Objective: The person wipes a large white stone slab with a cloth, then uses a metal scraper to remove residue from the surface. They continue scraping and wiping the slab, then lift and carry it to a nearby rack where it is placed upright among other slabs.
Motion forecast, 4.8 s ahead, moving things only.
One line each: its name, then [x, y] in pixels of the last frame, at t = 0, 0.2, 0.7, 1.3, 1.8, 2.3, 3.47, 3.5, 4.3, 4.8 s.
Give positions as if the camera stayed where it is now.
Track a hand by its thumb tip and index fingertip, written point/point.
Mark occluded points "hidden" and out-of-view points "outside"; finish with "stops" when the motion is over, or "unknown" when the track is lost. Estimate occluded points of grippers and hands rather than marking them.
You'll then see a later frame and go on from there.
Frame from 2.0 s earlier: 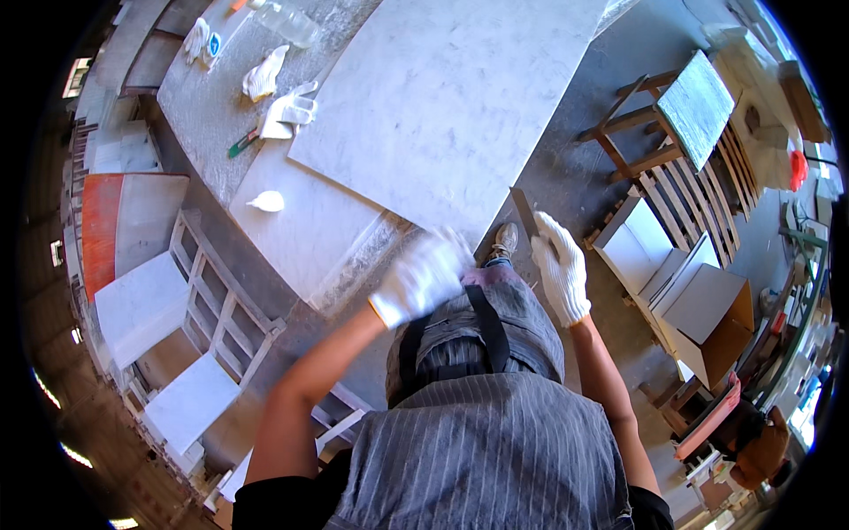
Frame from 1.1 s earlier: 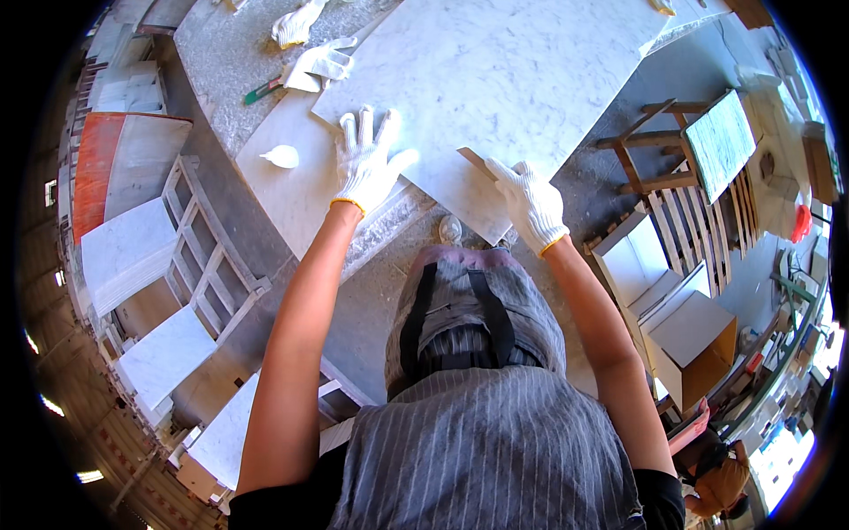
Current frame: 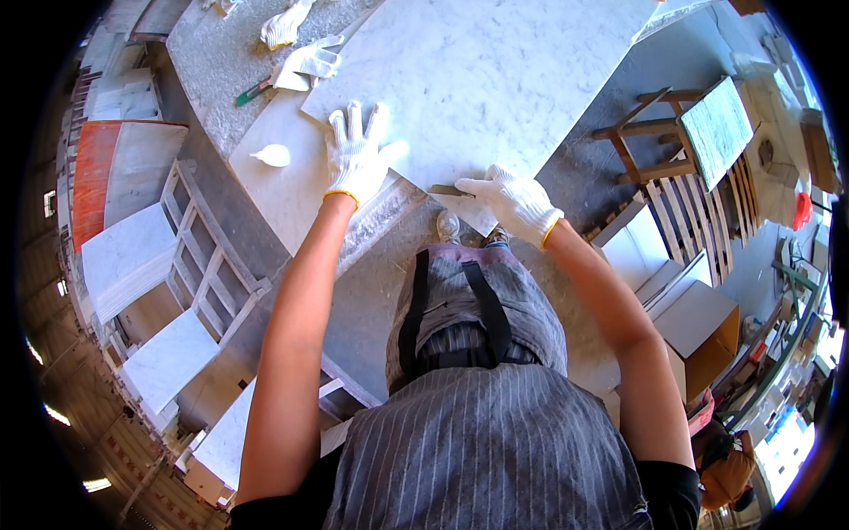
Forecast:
flat metal scraper blade: [452, 191] [460, 144] [451, 172] [448, 171] [448, 166] [461, 165] [510, 263] [509, 260] [513, 253] [476, 210]
right hand: [482, 190]/[464, 178] [493, 159]/[472, 143] [485, 175]/[465, 163] [487, 175]/[463, 162] [481, 177]/[459, 164] [497, 171]/[474, 158] [520, 281]/[514, 277] [520, 280]/[514, 276] [522, 273]/[515, 267] [492, 239]/[488, 225]

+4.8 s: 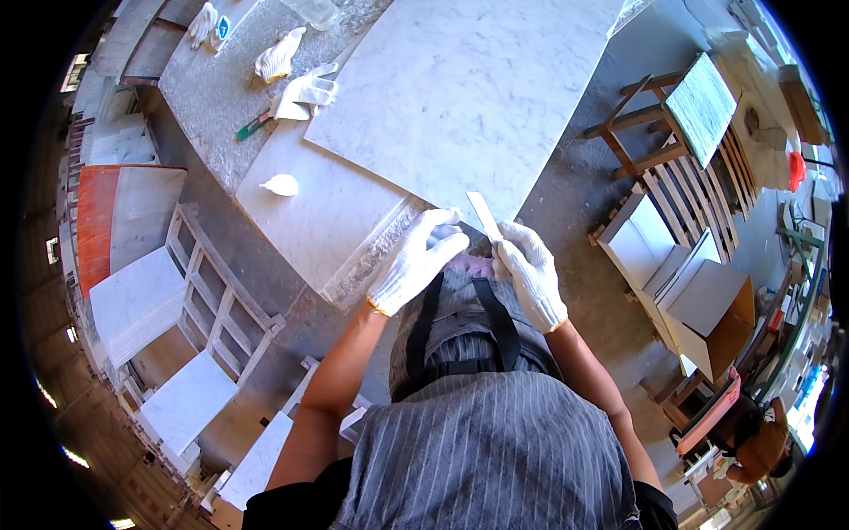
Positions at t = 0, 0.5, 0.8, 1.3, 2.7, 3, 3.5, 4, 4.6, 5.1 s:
flat metal scraper blade: [484, 217] [457, 227] [441, 236] [456, 219] [432, 209] [464, 177] [353, 125] [347, 139] [344, 151] [362, 147]
left hand: [460, 242]/[455, 219] [461, 252]/[453, 250] [450, 257]/[434, 256] [414, 256]/[412, 256] [431, 232]/[428, 226] [426, 264]/[428, 252] [400, 206]/[391, 179] stops
right hand: [504, 244]/[498, 232] [475, 258]/[473, 227] [464, 261]/[454, 238] [467, 252]/[465, 240] [454, 232]/[449, 231] [481, 197]/[477, 194] [383, 125]/[377, 123] [370, 127]/[368, 126] [368, 136]/[367, 136] [394, 138]/[387, 139]

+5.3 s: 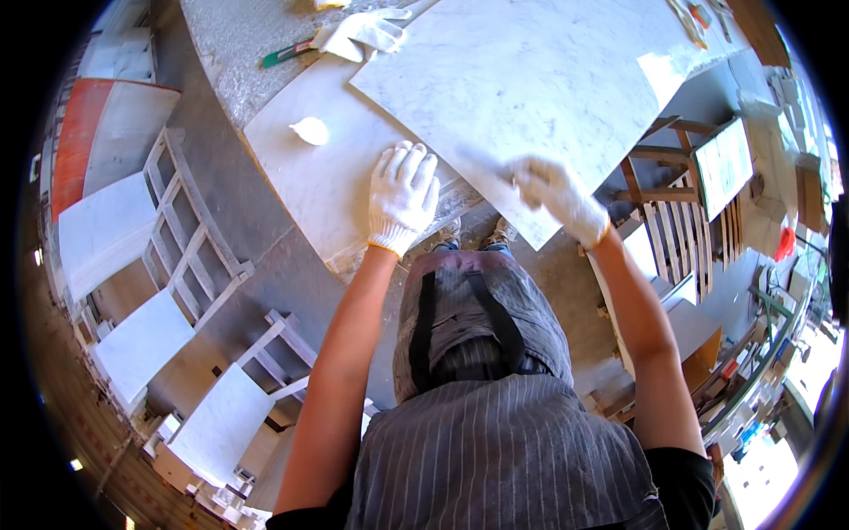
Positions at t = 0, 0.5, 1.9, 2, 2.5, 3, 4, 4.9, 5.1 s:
flat metal scraper blade: [483, 162] [500, 289] hidden hidden [713, 72] [735, 20] outside [715, 0] [715, 1]
left hand: [435, 179]/[432, 159] [483, 223]/[500, 204] [537, 270]/[533, 258] [539, 262]/[534, 251] [598, 175]/[587, 159] [652, 48]/[654, 27] [654, 42]/[653, 27] [660, 39]/[658, 25] [663, 40]/[659, 24]
right hand: [515, 176]/[507, 179] [529, 293]/[522, 281] [533, 286]/[528, 269] [548, 275]/[543, 259] [720, 90]/[717, 76] [739, 29]/[736, 25] [711, 2]/[710, 1] [721, 10]/[716, 6] [727, 11]/[721, 7]

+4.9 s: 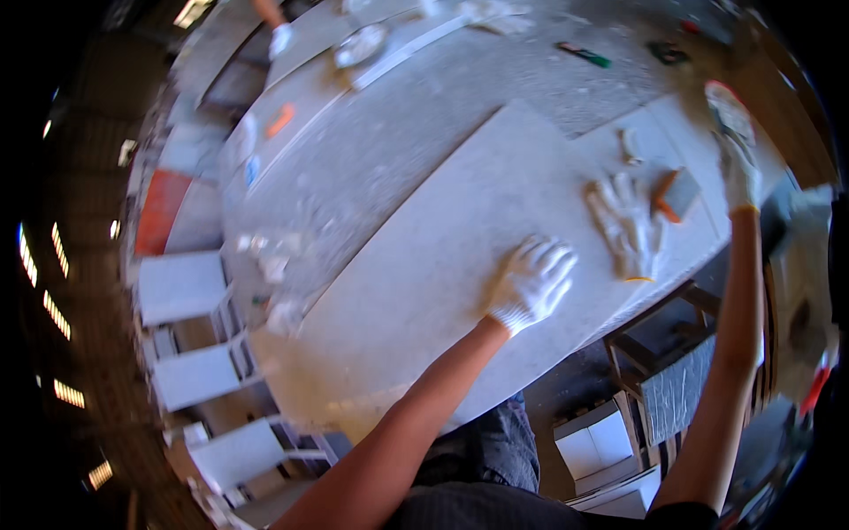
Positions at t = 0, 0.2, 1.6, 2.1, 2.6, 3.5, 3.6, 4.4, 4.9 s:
flat metal scraper blade: [719, 125] [706, 144] [393, 447] [386, 434] [399, 451] [381, 444] [382, 441] [387, 431] [386, 435]
small white squeeze bottle: [269, 371] [269, 371] [269, 371] [269, 371] [269, 371] [263, 372] [265, 385] [300, 438] [301, 441]
left hand: [569, 282]/[573, 257] [571, 284]/[572, 258] [356, 448]/[354, 447] [352, 443]/[356, 438] [332, 427]/[333, 423] [276, 356]/[275, 351] [279, 370]/[278, 361] [321, 431]/[316, 426] [323, 435]/[318, 432]
right hand: [728, 142]/[721, 136] [722, 163]/[717, 151] [396, 461]/[402, 451] [394, 449]/[396, 442] [396, 463]/[394, 455] [385, 459]/[386, 445] [387, 454]/[386, 442] [393, 446]/[391, 432] [392, 450]/[390, 436]

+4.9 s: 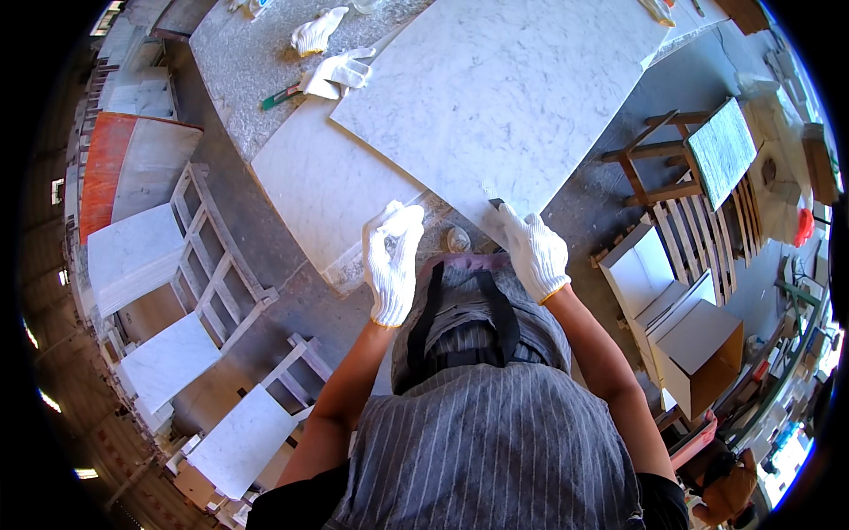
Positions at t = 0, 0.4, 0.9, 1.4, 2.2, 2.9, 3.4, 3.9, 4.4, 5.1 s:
flat metal scraper blade: [500, 208] [498, 205] [498, 203] [512, 218] [520, 225] [522, 224] [522, 223] [523, 222] [529, 225] [497, 280]
small white squeeze bottle: [394, 221] [403, 217] [412, 212] [434, 204] [458, 199] [463, 199] [463, 200] [463, 199] [357, 188] [293, 186]
left hand: [412, 229]/[405, 221] [422, 228]/[411, 213] [426, 221]/[415, 199] [439, 214]/[425, 192] [452, 203]/[451, 186] [458, 200]/[456, 187] [461, 199]/[458, 188] [455, 202]/[455, 186] [363, 187]/[346, 177] [308, 182]/[294, 182]
right hand: [514, 231]/[506, 208] [514, 232]/[505, 206] [514, 229]/[505, 203] [521, 241]/[517, 216] [526, 247]/[526, 223] [528, 245]/[528, 223] [528, 245]/[527, 223] [529, 245]/[529, 222] [534, 249]/[535, 225] [507, 276]/[497, 273]

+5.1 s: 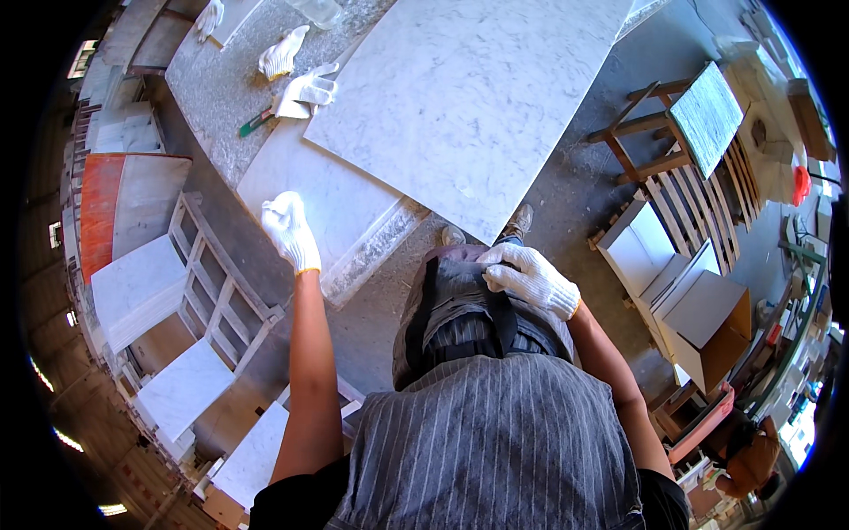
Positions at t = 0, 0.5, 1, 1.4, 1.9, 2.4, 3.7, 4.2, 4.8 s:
flat metal scraper blade: [483, 276] [468, 281] [463, 293] [480, 270] [520, 229] [499, 154] [469, 171] [457, 172] [447, 182]
left hand: [294, 200]/[280, 202] [430, 225]/[407, 194] [471, 185]/[468, 135] [472, 223]/[482, 192] [418, 194]/[407, 165] [384, 227]/[397, 221] [408, 210]/[398, 181] [409, 196]/[401, 166] [407, 196]/[399, 168]
right hand: [492, 270]/[483, 269] [491, 277]/[484, 268] [493, 290]/[488, 284] [507, 280]/[499, 265] [525, 253]/[523, 244] [514, 172]/[515, 160] [498, 188]/[485, 170] [488, 184]/[468, 166] [477, 189]/[465, 177]

